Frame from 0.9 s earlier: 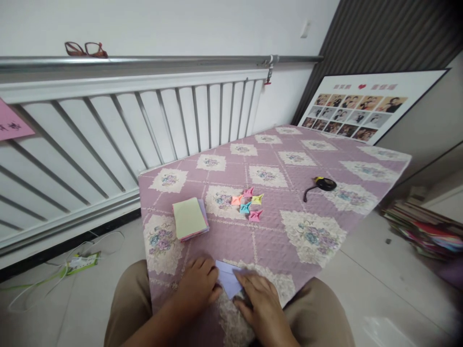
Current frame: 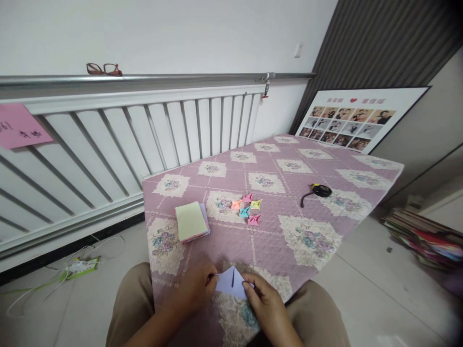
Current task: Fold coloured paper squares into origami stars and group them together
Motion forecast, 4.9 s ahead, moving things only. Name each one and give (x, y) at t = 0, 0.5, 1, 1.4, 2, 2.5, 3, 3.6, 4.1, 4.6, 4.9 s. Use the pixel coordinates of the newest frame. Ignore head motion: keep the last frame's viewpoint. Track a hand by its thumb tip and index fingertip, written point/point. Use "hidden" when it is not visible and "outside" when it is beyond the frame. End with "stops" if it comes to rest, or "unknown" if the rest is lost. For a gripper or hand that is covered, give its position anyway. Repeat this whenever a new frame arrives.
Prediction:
left hand: (214, 276)/(216, 281) (213, 279)/(213, 281) (222, 293)/(223, 290) (223, 302)/(223, 291) (219, 285)/(219, 287) (216, 278)/(213, 282) (214, 278)/(212, 281) (224, 289)/(232, 285) (225, 288)/(227, 287) (216, 296)/(221, 288) (211, 291)/(216, 286)
right hand: (244, 282)/(238, 281) (243, 282)/(239, 278) (235, 290)/(229, 281) (236, 298)/(230, 283) (237, 288)/(235, 290) (236, 279)/(240, 289) (237, 279)/(242, 288) (239, 279)/(244, 288) (239, 301)/(229, 288) (231, 306)/(228, 288) (245, 304)/(238, 289)

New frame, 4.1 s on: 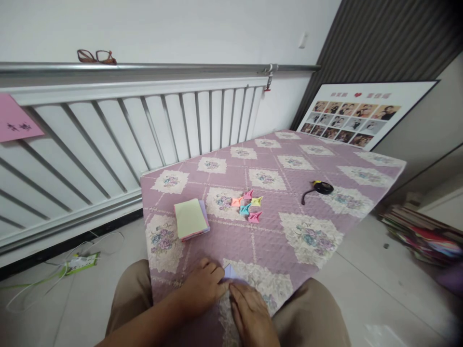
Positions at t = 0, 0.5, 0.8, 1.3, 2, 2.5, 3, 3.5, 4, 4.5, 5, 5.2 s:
lavender folded origami paper: (229, 274) (228, 277) (229, 278) (229, 277) (231, 276) (231, 262) (241, 255) (255, 259) (254, 269) (255, 273) (251, 271) (251, 269)
left hand: (225, 286)/(227, 285) (216, 294)/(221, 286) (211, 289)/(217, 284) (217, 284)/(213, 279) (219, 278)/(216, 280) (223, 252)/(223, 251) unknown
right hand: (240, 299)/(230, 286) (232, 304)/(229, 286) (246, 302)/(239, 287) (245, 288)/(241, 287) (242, 285)/(241, 285) (241, 256)/(245, 269) (249, 252)/(245, 259) (260, 248)/(254, 254) (256, 252)/(258, 264) stops

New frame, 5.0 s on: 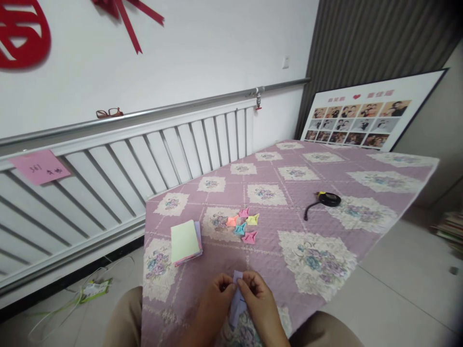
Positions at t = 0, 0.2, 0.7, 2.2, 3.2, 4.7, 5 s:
lavender folded origami paper: (237, 300) (236, 298) (238, 291) (237, 285) (242, 284) (249, 290) (246, 305)
right hand: (237, 277)/(242, 284) (239, 281)/(242, 288) (240, 280)/(239, 281) (238, 283)/(236, 285) (243, 284)/(241, 288) (246, 283)/(244, 287) (243, 280)/(243, 289)

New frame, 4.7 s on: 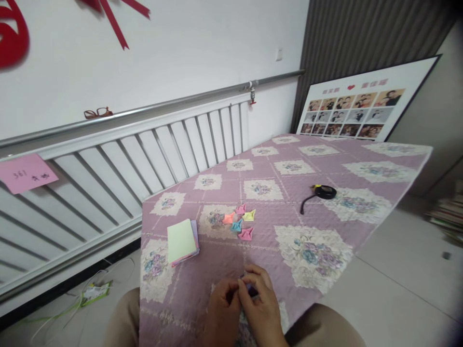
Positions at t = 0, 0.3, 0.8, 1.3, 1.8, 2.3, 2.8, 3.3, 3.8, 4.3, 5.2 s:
lavender folded origami paper: (245, 287) (242, 302) (242, 298) (241, 300) (236, 303) (232, 307) (214, 320) (197, 328) (191, 330) (189, 330) (196, 336)
left hand: (240, 288)/(245, 291) (239, 289)/(245, 293) (240, 284)/(238, 290) (237, 280)/(237, 282) (231, 278)/(229, 285) (234, 287)/(233, 297) (214, 296)/(215, 309) (202, 303)/(198, 317) (196, 301)/(195, 320) (192, 301)/(198, 320) (201, 304)/(204, 303)
right hand: (242, 280)/(240, 284) (239, 278)/(239, 286) (239, 275)/(240, 280) (236, 276)/(240, 288) (230, 280)/(236, 292) (234, 284)/(235, 296) (217, 296)/(221, 309) (201, 301)/(206, 310) (199, 302)/(203, 310) (195, 300)/(203, 314) (198, 306)/(209, 322)

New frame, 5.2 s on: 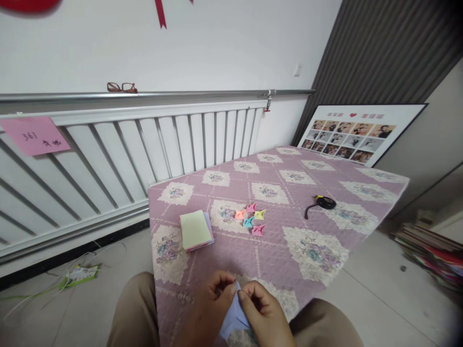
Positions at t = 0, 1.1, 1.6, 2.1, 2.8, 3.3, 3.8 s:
lavender folded origami paper: (234, 314) (231, 290) (230, 280) (231, 288) (237, 291) (236, 287) (235, 294)
left hand: (237, 287)/(235, 287) (224, 278)/(219, 282) (234, 280)/(233, 282) (234, 288)/(231, 287) (236, 295)/(234, 296) (233, 290)/(234, 294) (227, 279)/(224, 290)
right hand: (237, 288)/(243, 303) (248, 290)/(249, 306) (244, 291)/(241, 306) unknown

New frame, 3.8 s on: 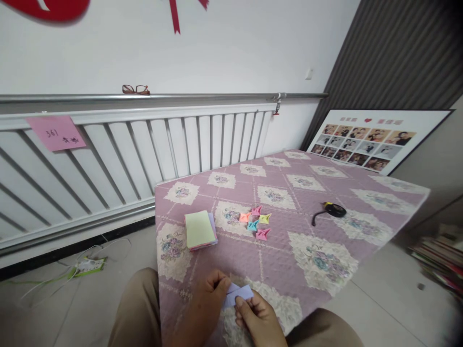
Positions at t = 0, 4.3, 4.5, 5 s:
lavender folded origami paper: (237, 295) (228, 284) stops
right hand: (235, 295)/(237, 307) (249, 287)/(248, 291) (247, 289)/(246, 287) (249, 285)/(251, 275)

